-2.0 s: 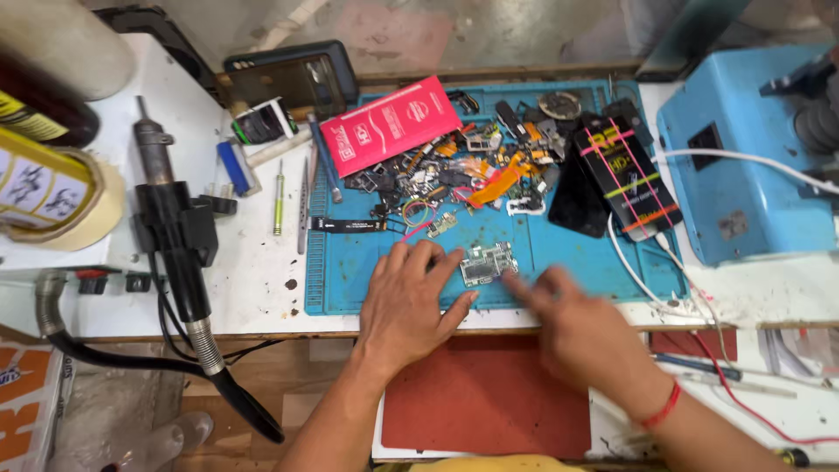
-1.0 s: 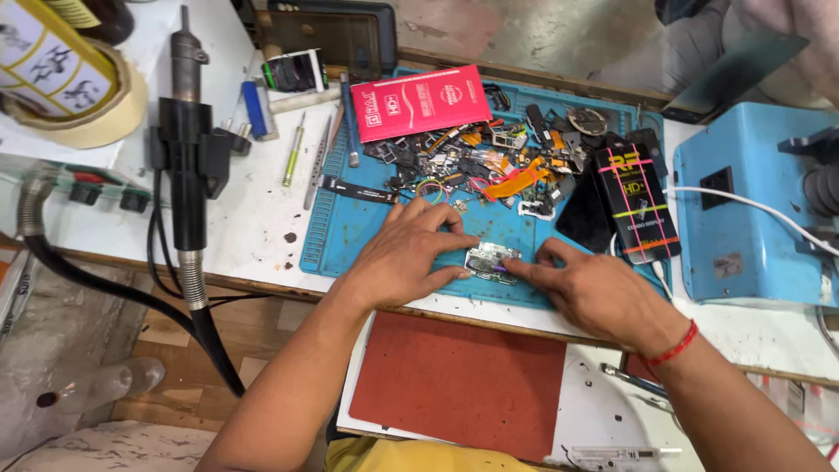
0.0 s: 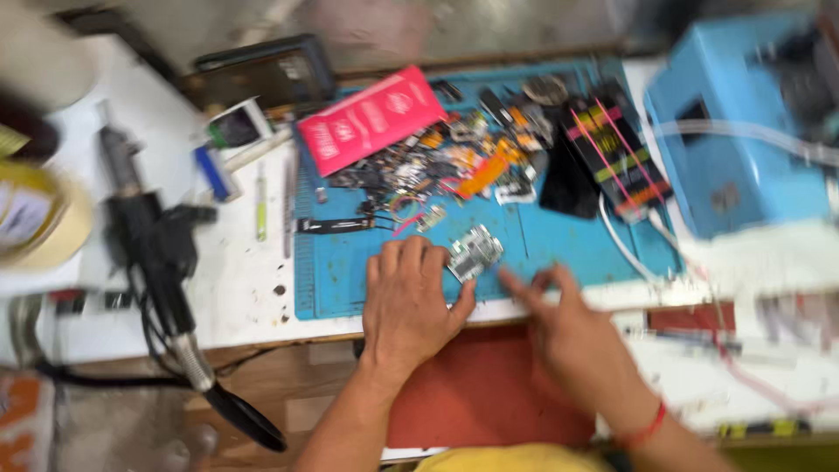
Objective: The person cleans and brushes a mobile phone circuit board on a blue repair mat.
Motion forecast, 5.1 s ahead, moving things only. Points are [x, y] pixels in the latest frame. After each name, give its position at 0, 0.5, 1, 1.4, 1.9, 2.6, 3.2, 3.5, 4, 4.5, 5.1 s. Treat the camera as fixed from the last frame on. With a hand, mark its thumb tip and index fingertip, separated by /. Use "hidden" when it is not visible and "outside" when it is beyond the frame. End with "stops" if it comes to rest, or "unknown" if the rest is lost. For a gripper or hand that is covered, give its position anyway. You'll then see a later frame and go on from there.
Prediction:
phone circuit board: [473, 253] [463, 245] [465, 250] [464, 250] [465, 254] [462, 254] [456, 262] [456, 262] [452, 257] [452, 256] [459, 263]
purple toothbrush: [505, 274] [481, 266] [495, 239] [457, 277] [464, 282] [463, 283] [471, 256] [416, 287] [408, 307] [402, 265] [444, 300]
left hand: [470, 285]/[443, 259] [459, 294]/[454, 273] [460, 294]/[455, 279] [460, 294]/[454, 278] [460, 299]/[454, 285] [460, 299]/[452, 288] [467, 321]/[448, 287] [432, 301]/[449, 289] [399, 340]/[405, 308] [387, 300]/[396, 272] [420, 340]/[436, 303]
right hand: [530, 325]/[496, 273] [510, 315]/[481, 267] [527, 301]/[490, 250] [515, 314]/[471, 258] [518, 325]/[469, 268] [517, 322]/[472, 265] [495, 297]/[479, 241] [450, 345]/[454, 265] [472, 289]/[460, 232] [472, 278]/[467, 230] [481, 275]/[470, 235]

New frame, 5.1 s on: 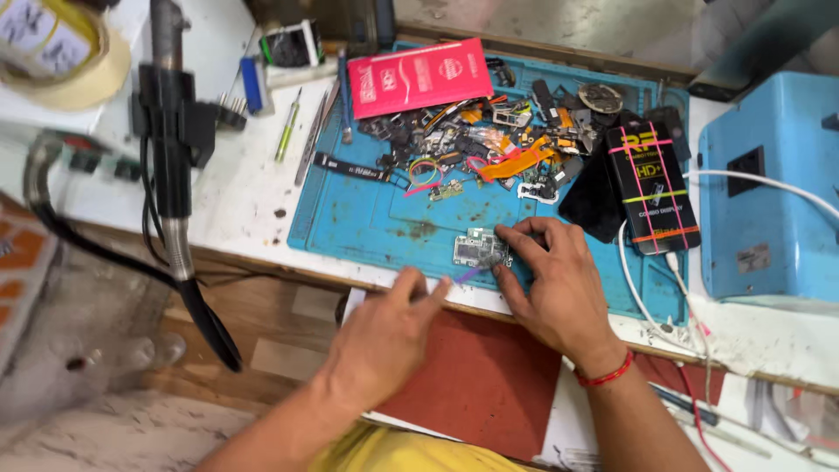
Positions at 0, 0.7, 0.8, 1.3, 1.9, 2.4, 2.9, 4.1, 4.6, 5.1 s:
purple toothbrush: [455, 282] [444, 280] [442, 272] [471, 296] [439, 276] [456, 283] [447, 275] [503, 282] [520, 258] [543, 245]
left hand: [420, 314]/[446, 284] [430, 306]/[441, 286] [423, 299]/[431, 278] [456, 322]/[461, 307] [422, 294]/[431, 283] [430, 301]/[443, 286] [416, 297]/[433, 278] [470, 297]/[464, 255] [467, 295]/[461, 258] [467, 304]/[465, 264]
right hand: [499, 269]/[501, 226] [509, 275]/[503, 232] [509, 276]/[501, 235] [511, 275]/[501, 233] [513, 278]/[504, 236] [513, 269]/[503, 224] [510, 265]/[506, 224] [530, 333]/[522, 274] [528, 333]/[513, 273] [569, 312]/[542, 257]

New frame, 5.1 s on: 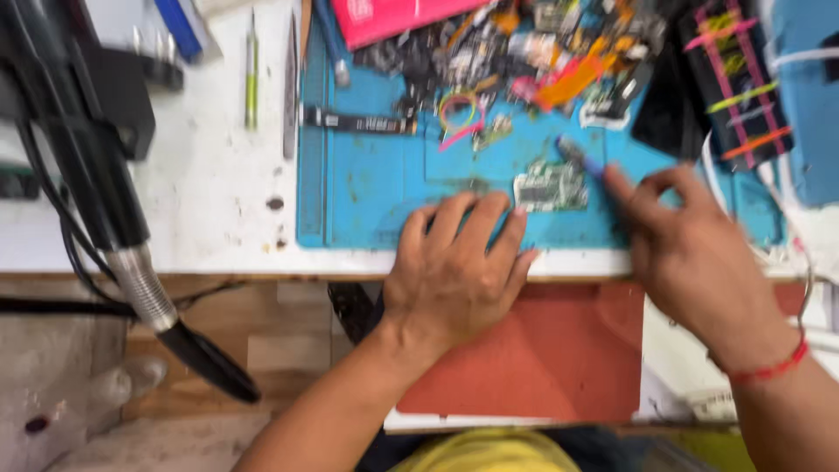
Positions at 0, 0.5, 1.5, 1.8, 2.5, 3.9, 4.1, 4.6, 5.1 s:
phone circuit board: [549, 187] [565, 192] [554, 192] [561, 198] [566, 183] [561, 198] [564, 196] [561, 199] [570, 196]
purple toothbrush: [596, 169] [567, 210] [562, 176] [556, 177] [562, 187] [568, 212] [539, 222] [568, 210] [543, 205]
left hand: [529, 260]/[518, 214] [526, 251]/[517, 212] [521, 251]/[513, 213] [522, 254]/[514, 216] [519, 244]/[514, 206] [533, 247]/[516, 225] [533, 247]/[519, 227] [528, 245]/[523, 223] [530, 239]/[528, 220]
right hand: [637, 241]/[599, 184] [610, 250]/[584, 190] [606, 235]/[551, 192] [622, 192]/[561, 161] [623, 232]/[567, 189] [592, 275]/[564, 226] [596, 273]/[561, 225] [595, 269]/[565, 224] [578, 260]/[551, 214]

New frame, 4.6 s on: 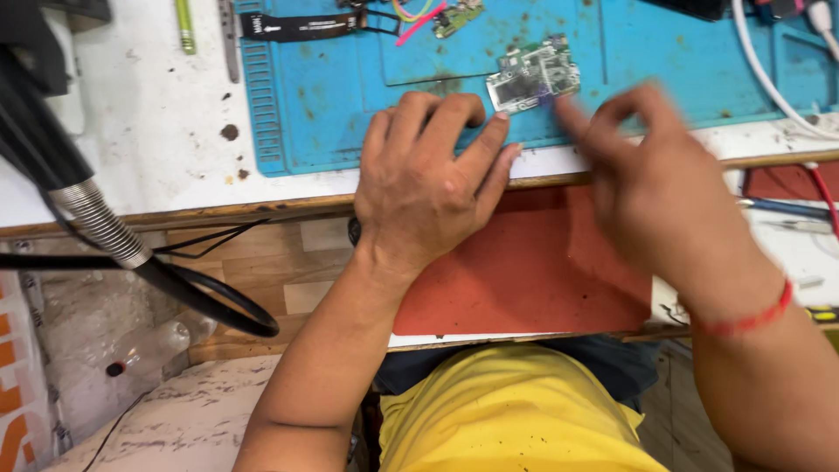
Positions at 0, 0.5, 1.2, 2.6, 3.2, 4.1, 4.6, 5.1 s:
phone circuit board: [532, 76] [541, 69] [518, 84] [556, 62] [557, 66] [557, 66] [560, 77] [552, 67]
purple toothbrush: [560, 101] [527, 97] [554, 107] [525, 91] outside [580, 93] [538, 122] [553, 105]
left hand: [511, 148]/[502, 120] [511, 140]/[506, 116] [501, 158]/[492, 128] [508, 139]/[490, 114] [646, 383]/[632, 360] [523, 136]/[494, 45] [509, 127]/[501, 87] [500, 140]/[506, 110]
right hand: [594, 172]/[555, 119] [571, 162]/[538, 107] [606, 159]/[565, 94] [622, 127]/[538, 52] outside [611, 175]/[569, 104] [592, 183]/[558, 106] [607, 158]/[570, 83]

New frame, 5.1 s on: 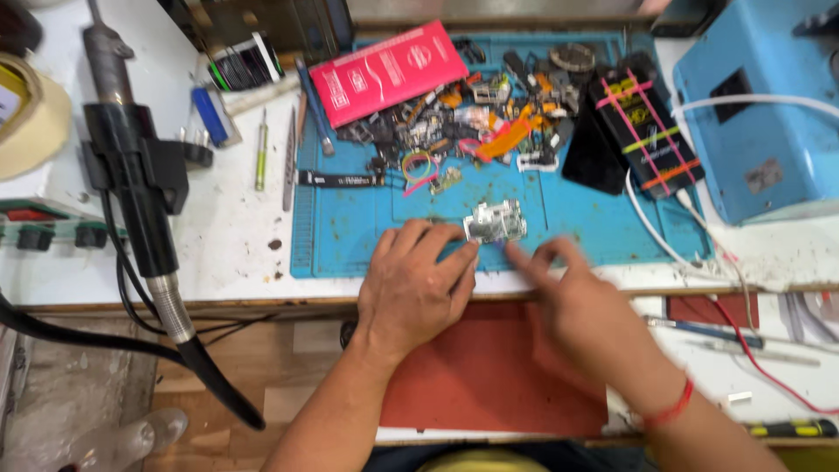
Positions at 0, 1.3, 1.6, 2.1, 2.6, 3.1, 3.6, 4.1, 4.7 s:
phone circuit board: [496, 223] [504, 217] [505, 226] [507, 228] [511, 221] [509, 226] [512, 223] [513, 213] [502, 219]
purple toothbrush: [506, 245] [529, 210] [502, 244] [519, 203] [512, 197] [492, 238] [497, 246] [497, 243] [525, 231]
left hand: [470, 266]/[473, 247] [483, 268]/[478, 251] [480, 262]/[476, 248] [476, 265]/[473, 253] [480, 260]/[477, 247] [480, 261]/[475, 246] [487, 242]/[466, 212] [486, 251]/[475, 234] [484, 264]/[480, 254]
right hand: [548, 283]/[516, 232] [561, 279]/[517, 227] [571, 268]/[511, 222] [575, 238]/[529, 196] [561, 241]/[501, 205] [561, 253]/[501, 220] [551, 304]/[518, 233] [554, 296]/[513, 231] [554, 294]/[524, 239]

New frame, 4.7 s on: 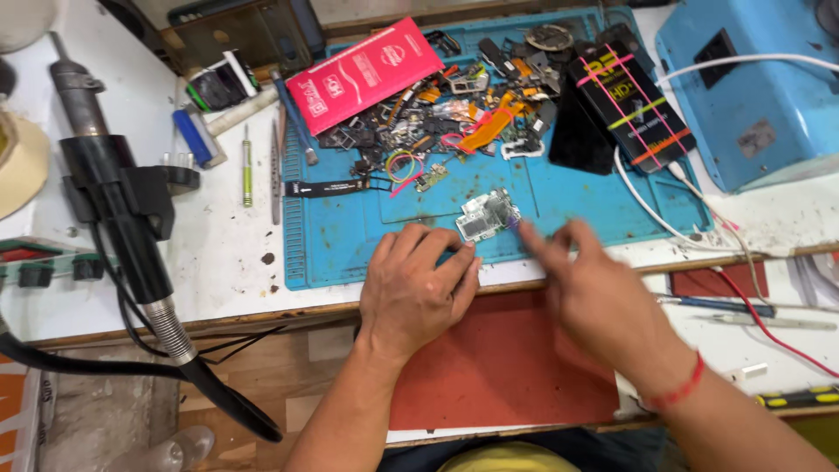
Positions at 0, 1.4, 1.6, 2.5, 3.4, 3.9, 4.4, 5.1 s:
phone circuit board: [488, 216] [477, 224] [484, 215] [461, 221] [479, 207] [481, 212] [485, 214] [476, 218]
purple toothbrush: [516, 224] [484, 203] [498, 236] [494, 232] [487, 209] [514, 209] [502, 231] [522, 202]
left hand: [477, 262]/[472, 252] [475, 263]/[465, 263] [477, 256]/[464, 253] [454, 244]/[445, 231] [472, 265]/[460, 234] [478, 256]/[456, 212] [480, 241]/[449, 218] [476, 255]/[458, 257]
right hand: [551, 285]/[516, 232] [530, 254]/[495, 204] [548, 266]/[509, 212] [536, 267]/[499, 227] [543, 248]/[495, 208] [547, 250]/[509, 213] [543, 253]/[513, 220] [565, 240]/[530, 195]

